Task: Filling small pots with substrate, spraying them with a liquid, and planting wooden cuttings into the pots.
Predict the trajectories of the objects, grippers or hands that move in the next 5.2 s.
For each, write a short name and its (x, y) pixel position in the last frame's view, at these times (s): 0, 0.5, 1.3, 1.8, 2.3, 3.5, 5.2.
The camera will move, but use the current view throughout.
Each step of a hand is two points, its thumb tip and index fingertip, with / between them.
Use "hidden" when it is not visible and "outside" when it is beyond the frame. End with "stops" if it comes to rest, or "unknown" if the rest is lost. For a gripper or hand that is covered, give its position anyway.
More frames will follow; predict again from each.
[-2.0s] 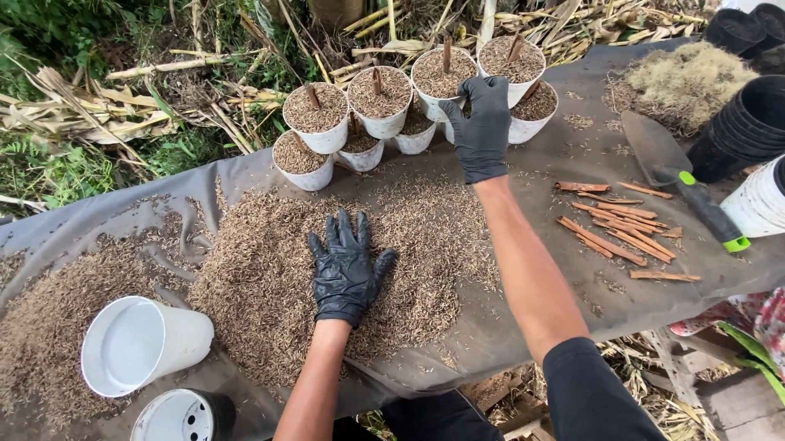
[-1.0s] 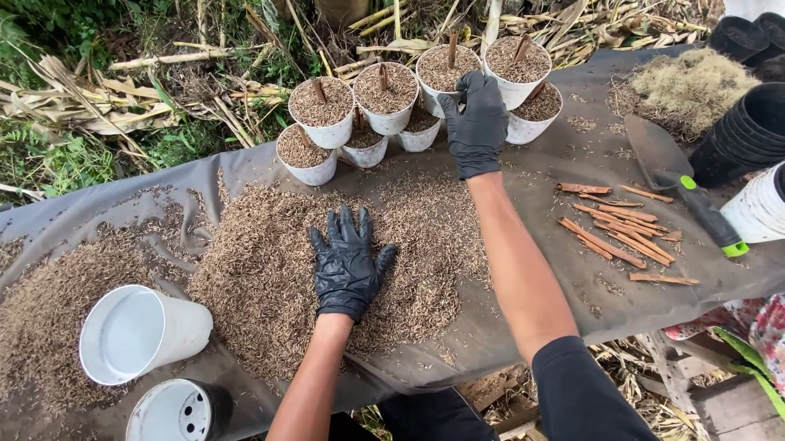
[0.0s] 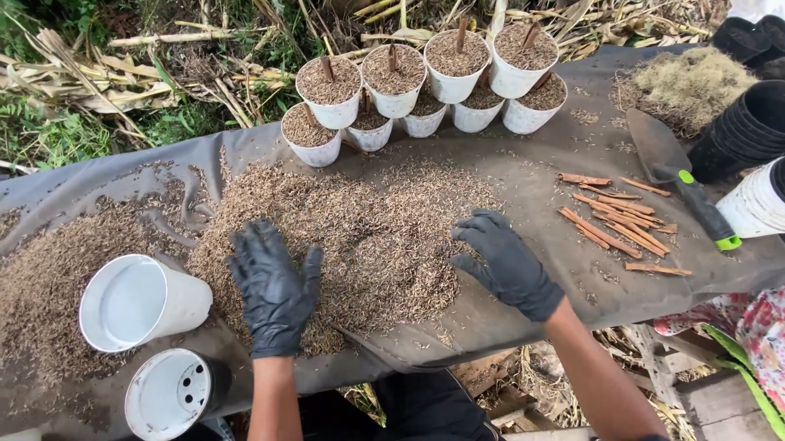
left hand: (319, 252)/(267, 220) (244, 223)/(225, 206) (295, 206)/(280, 187) (289, 236)/(251, 214) (317, 224)/(291, 197) (313, 228)/(311, 229) unknown
right hand: (450, 259)/(452, 235) (475, 272)/(475, 247) (485, 275)/(483, 262) (487, 273)/(483, 262) (485, 266)/(480, 257) (489, 263)/(489, 263) (486, 262)/(491, 248)

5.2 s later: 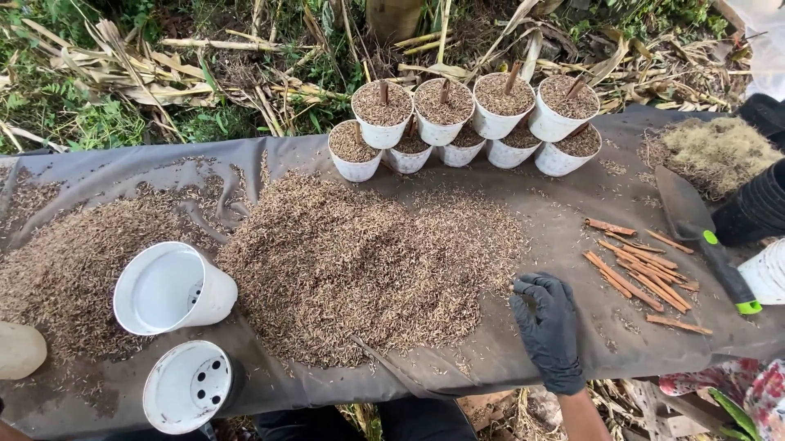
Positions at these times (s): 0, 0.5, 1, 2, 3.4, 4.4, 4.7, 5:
white spray bottle with red trigger: hidden (32, 275) (478, 257) (706, 403) (658, 438) (596, 440) (665, 438) (646, 435)
right hand: (512, 297)/(518, 283) (520, 295)/(524, 279) (501, 296)/(567, 193) (772, 383)/outside (714, 412)/(685, 354) (622, 422)/(606, 347) (758, 425)/(724, 376) (706, 424)/(685, 371)

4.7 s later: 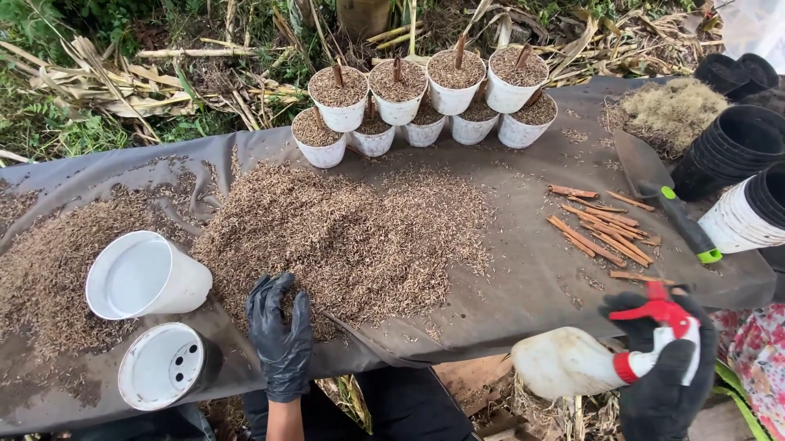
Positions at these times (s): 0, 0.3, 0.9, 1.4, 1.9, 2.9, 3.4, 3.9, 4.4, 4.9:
white spray bottle with red trigger: (599, 363) (586, 366) (588, 363) (561, 341) (561, 342) (563, 350) (564, 356) (579, 354) (601, 357) (545, 361)
left hand: (299, 292)/(289, 277) (299, 292)/(288, 277) (299, 291)/(289, 277) (299, 292)/(289, 278) (346, 250)/(311, 211) (350, 230)/(324, 197) stops
right hand: (679, 340)/(659, 306) (639, 349)/(628, 307) (671, 351)/(632, 311) (601, 306)/(597, 255) (613, 297)/(595, 254) (614, 325)/(606, 270) (611, 318)/(601, 260) (667, 322)/(636, 271) (702, 317)/(656, 286) (606, 319)/(585, 258)

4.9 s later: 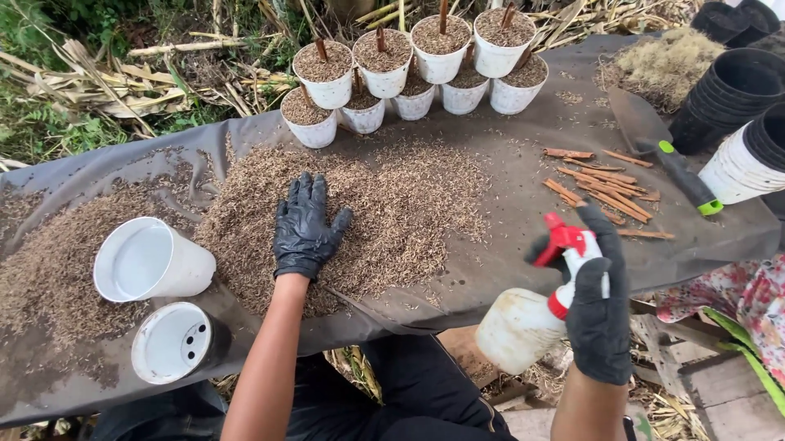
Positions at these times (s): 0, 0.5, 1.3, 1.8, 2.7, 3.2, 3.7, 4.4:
white spray bottle with red trigger: (542, 311) (489, 311) (607, 284) (527, 238) (472, 267) (507, 276) (571, 284) (601, 293)
right hand: (600, 263)/(580, 208) (501, 238)/(502, 199) (701, 227)/(697, 189) (558, 162)/(550, 136) (454, 215)/(456, 166) (499, 216)/(501, 167) (593, 227)/(601, 177) (642, 243)/(652, 201)

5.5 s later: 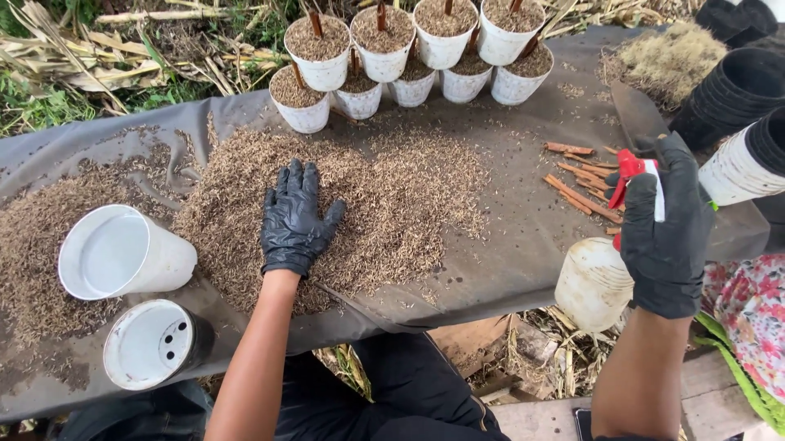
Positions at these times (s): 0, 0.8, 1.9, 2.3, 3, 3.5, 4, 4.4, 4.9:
white spray bottle with red trigger: (606, 265) (570, 270) (572, 272) (575, 272) (571, 273) (570, 273) (585, 223) (575, 208) (556, 224)
right hand: (645, 174)/(656, 141) (619, 211)/(621, 162) (609, 211)/(603, 187) (614, 211)/(602, 191) (613, 216)/(609, 190) (609, 219)/(611, 185) (630, 144)/(636, 116) (614, 124)/(618, 95) (579, 158)/(580, 116)

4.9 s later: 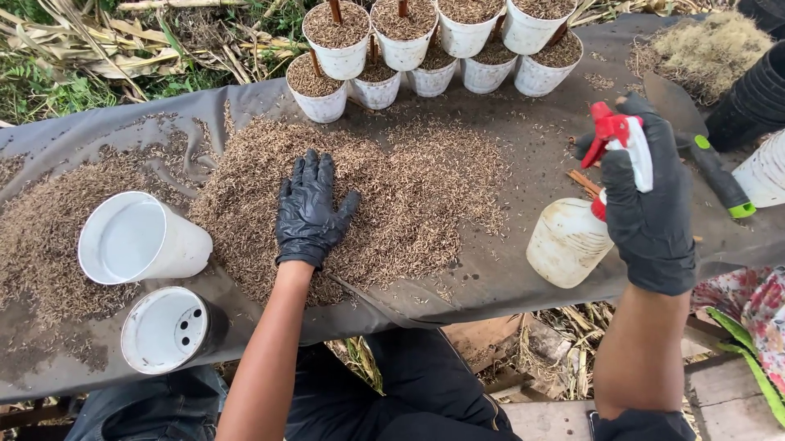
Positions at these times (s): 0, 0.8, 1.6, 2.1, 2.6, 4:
white spray bottle with red trigger: (585, 224) (534, 224) (534, 180) (546, 190) (551, 200) (578, 208)
right hand: (615, 154)/(617, 109) (561, 151)/(551, 104) (568, 81)/(561, 69) (572, 90)/(574, 91) (581, 104)/(577, 81) (637, 125)/(633, 90)

